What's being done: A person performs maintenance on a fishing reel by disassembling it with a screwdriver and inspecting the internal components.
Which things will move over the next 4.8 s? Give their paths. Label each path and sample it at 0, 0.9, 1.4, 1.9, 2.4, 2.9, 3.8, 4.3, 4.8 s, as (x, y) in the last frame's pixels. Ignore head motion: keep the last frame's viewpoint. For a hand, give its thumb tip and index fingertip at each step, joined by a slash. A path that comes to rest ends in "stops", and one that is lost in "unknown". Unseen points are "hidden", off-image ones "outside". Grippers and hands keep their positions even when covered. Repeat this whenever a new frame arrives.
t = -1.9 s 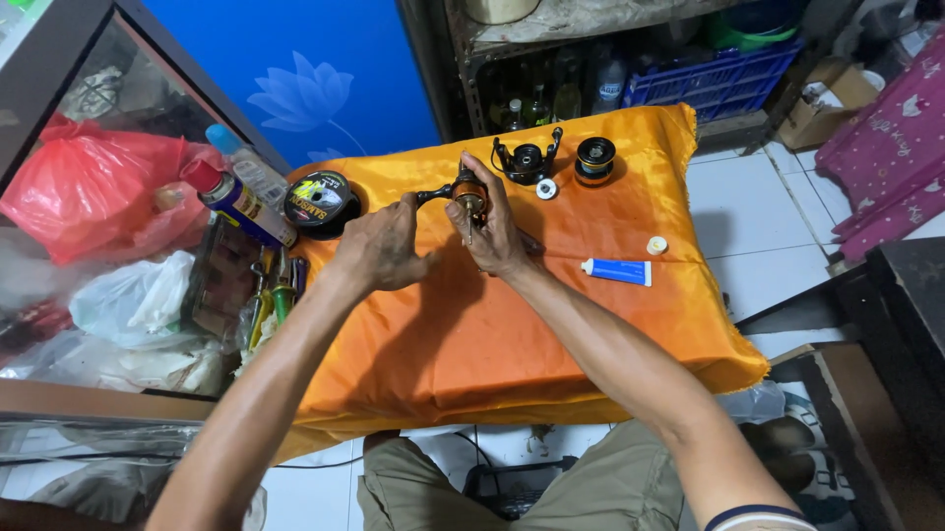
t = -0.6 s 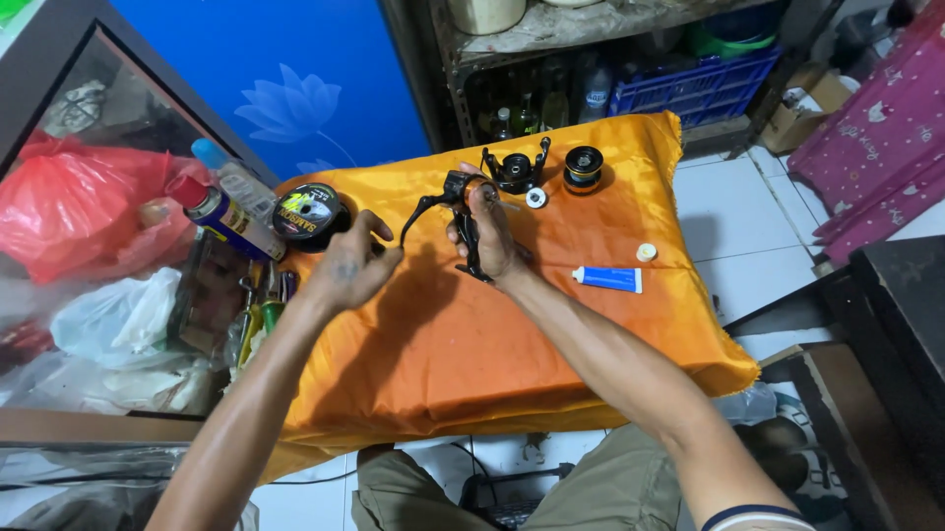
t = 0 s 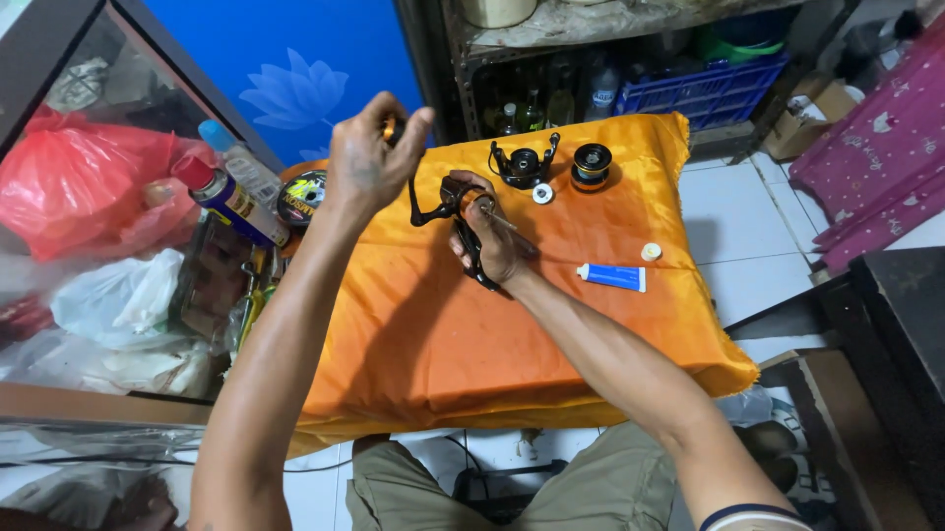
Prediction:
black and orange fishing reel body with crank handle: (464, 209) (462, 215) (473, 208) (462, 214) (463, 213) (475, 209) (471, 218) (466, 221) (488, 202)
left hand: (428, 111)/(411, 130) (422, 124)/(407, 135) (450, 286)/(429, 262) (401, 130)/(390, 140) (390, 147)/(367, 145) (406, 190)/(403, 199) (435, 110)/(423, 131) (379, 168)/(405, 177) (475, 272)/(466, 264)
right hand: (470, 207)/(454, 182) (462, 214)/(448, 183) (469, 187)/(457, 187) (465, 199)/(452, 176) (460, 185)/(437, 240) (456, 203)/(458, 177) (449, 225)/(453, 185) (440, 229)/(453, 182) (462, 199)/(478, 162)

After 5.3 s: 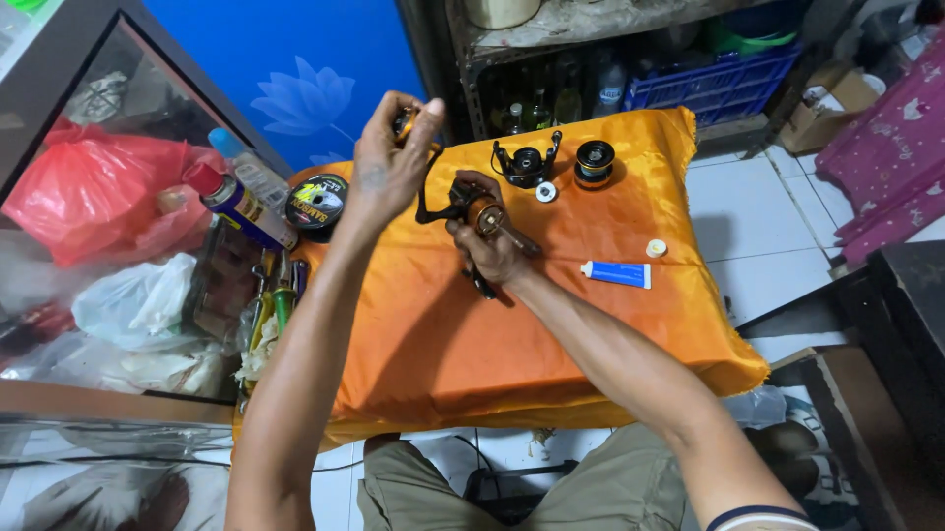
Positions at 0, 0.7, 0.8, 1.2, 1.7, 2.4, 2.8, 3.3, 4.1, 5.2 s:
left hand: (434, 104)/(428, 124) (484, 261)/(464, 241) (495, 220)/(474, 192) (425, 120)/(419, 151) (449, 253)/(440, 220) (426, 269)/(427, 210) (399, 239)/(402, 183) (356, 118)/(371, 133) (415, 198)/(404, 209) (420, 222)/(420, 233)
right hand: (457, 229)/(460, 180) (459, 209)/(474, 167) (482, 209)/(460, 169) (457, 204)/(462, 191) (462, 204)/(481, 164) (441, 224)/(455, 203) (450, 220)/(459, 205) (449, 219)/(460, 205) (445, 232)/(452, 214) (453, 215)/(464, 201)

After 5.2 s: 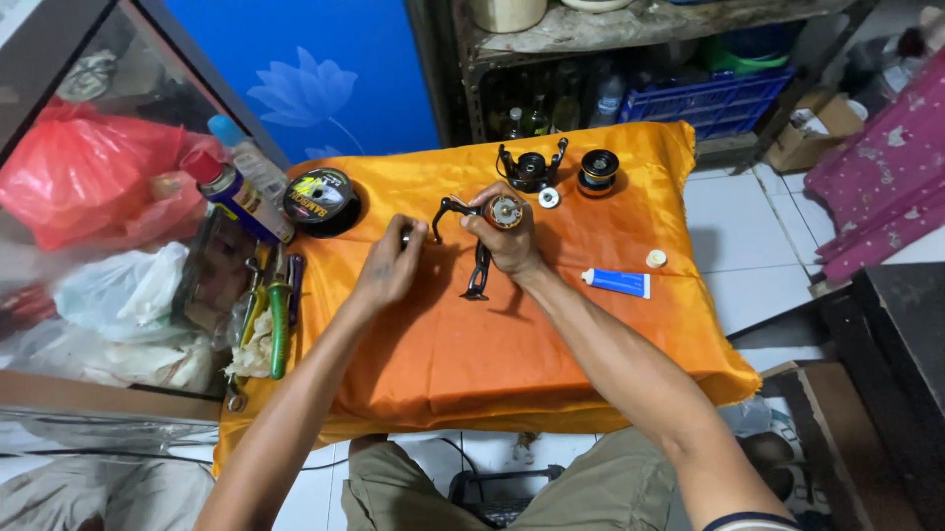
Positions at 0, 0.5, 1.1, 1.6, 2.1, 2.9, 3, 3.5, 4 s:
black and orange fishing reel body with crank handle: (495, 215) (480, 231) (508, 204) (476, 236) (494, 214) (475, 236) (477, 235) (474, 242) (481, 235)
left hand: (427, 221)/(424, 232) (417, 224)/(420, 217) (449, 249)/(438, 245) (406, 122)/(415, 143) (445, 281)/(441, 254) (408, 140)/(410, 142) (419, 135)/(420, 126) (440, 195)/(451, 174) (425, 210)/(414, 216)
right hand: (461, 216)/(472, 202) (443, 244)/(447, 224) (471, 205)/(484, 194) (446, 250)/(450, 232) (458, 220)/(469, 205) (446, 249)/(448, 229) (445, 245)/(449, 227) (443, 248)/(444, 232) (449, 240)/(453, 222)

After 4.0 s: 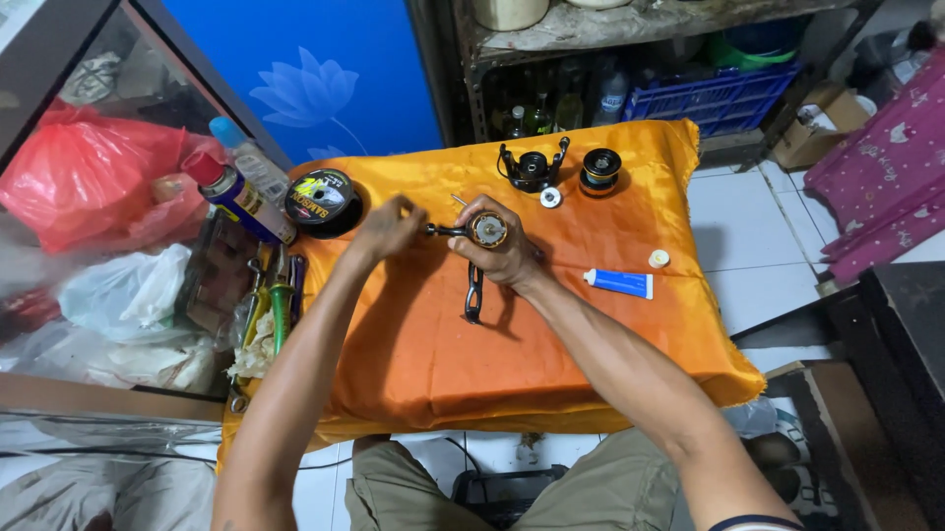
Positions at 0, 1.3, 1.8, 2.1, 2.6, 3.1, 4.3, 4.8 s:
black and orange fishing reel body with crank handle: (483, 233) (494, 215) (493, 230) (493, 214) (495, 224) (474, 250) (492, 219) (473, 241)
left hand: (427, 209)/(416, 214) (432, 267)/(423, 252) (446, 159)/(422, 185) (429, 256)/(424, 251) (435, 199)/(418, 207) (426, 139)/(416, 156) (414, 252)/(407, 251) (413, 139)/(396, 154)
right hand: (451, 239)/(455, 220) (465, 215)/(473, 202) (453, 230)/(465, 216) (465, 211)/(476, 200) (459, 223)/(470, 211) (441, 253)/(450, 241) (458, 220)/(467, 207) (443, 252)/(450, 241)

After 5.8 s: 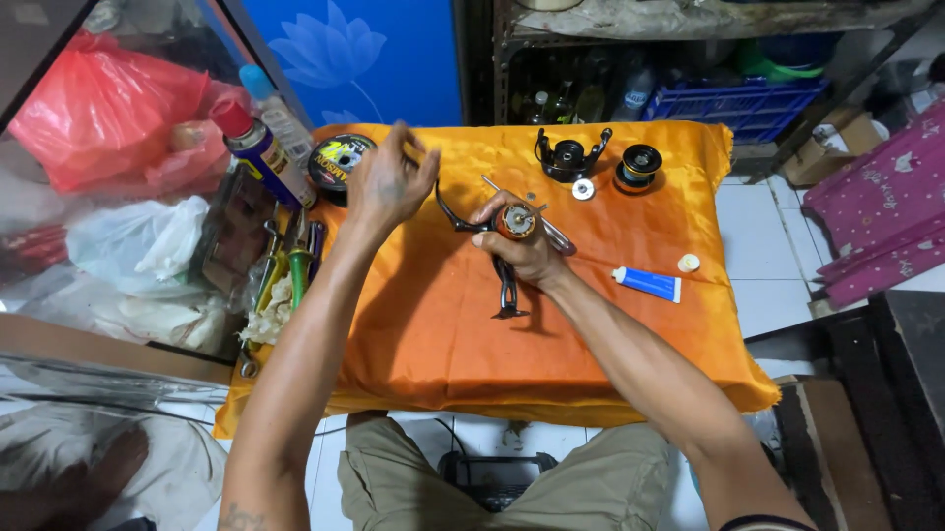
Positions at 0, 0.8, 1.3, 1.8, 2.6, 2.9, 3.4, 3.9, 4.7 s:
black and orange fishing reel body with crank handle: (511, 226) (510, 225) (508, 216) (512, 209) (501, 232) (500, 243) (493, 250) (495, 251) (485, 258)
left hand: (443, 155)/(421, 152) (438, 162)/(415, 170) (421, 237)/(411, 248) (428, 243)/(421, 239) (424, 245)/(416, 262) (427, 257)/(422, 272) (432, 233)/(426, 247) (434, 198)/(425, 215) (430, 247)/(415, 256)
right hand: (468, 238)/(476, 217) (471, 236)/(477, 217) (471, 209)/(496, 191) (481, 199)/(500, 185) (479, 198)/(500, 203) (498, 186)/(488, 218) (500, 188)/(495, 225) (500, 191)/(495, 226) (493, 237)/(480, 229)

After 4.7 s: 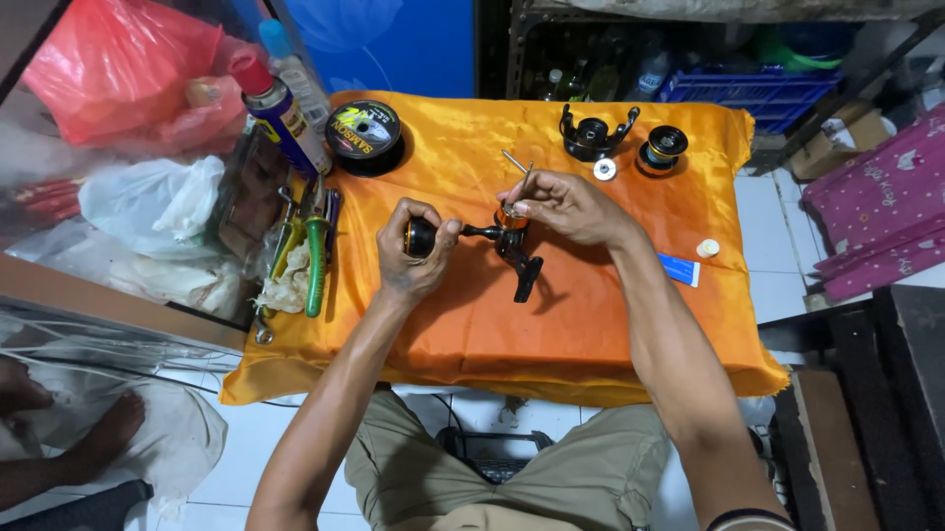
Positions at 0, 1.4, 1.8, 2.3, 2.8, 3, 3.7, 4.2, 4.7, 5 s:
black and orange fishing reel body with crank handle: (509, 232) (489, 249) (498, 226) (519, 193) (545, 195) (540, 189) (532, 205) (514, 249) (532, 222) (525, 242)
left hand: (455, 218)/(439, 227) (424, 218)/(411, 232) (424, 140)/(414, 158) (451, 223)/(440, 225) (475, 182)/(448, 199) (449, 204)/(435, 233) (439, 219)/(437, 238) (441, 151)/(431, 158) (442, 217)/(433, 239) (454, 125)/(443, 134)
right hand: (518, 211)/(505, 203) (490, 228)/(479, 204) (480, 232)/(478, 184) (504, 194)/(512, 159) (529, 197)/(545, 162) (521, 196)/(531, 162) (510, 207)/(521, 179) (487, 251)/(492, 236) (506, 217)/(517, 206) (497, 239)/(506, 228)

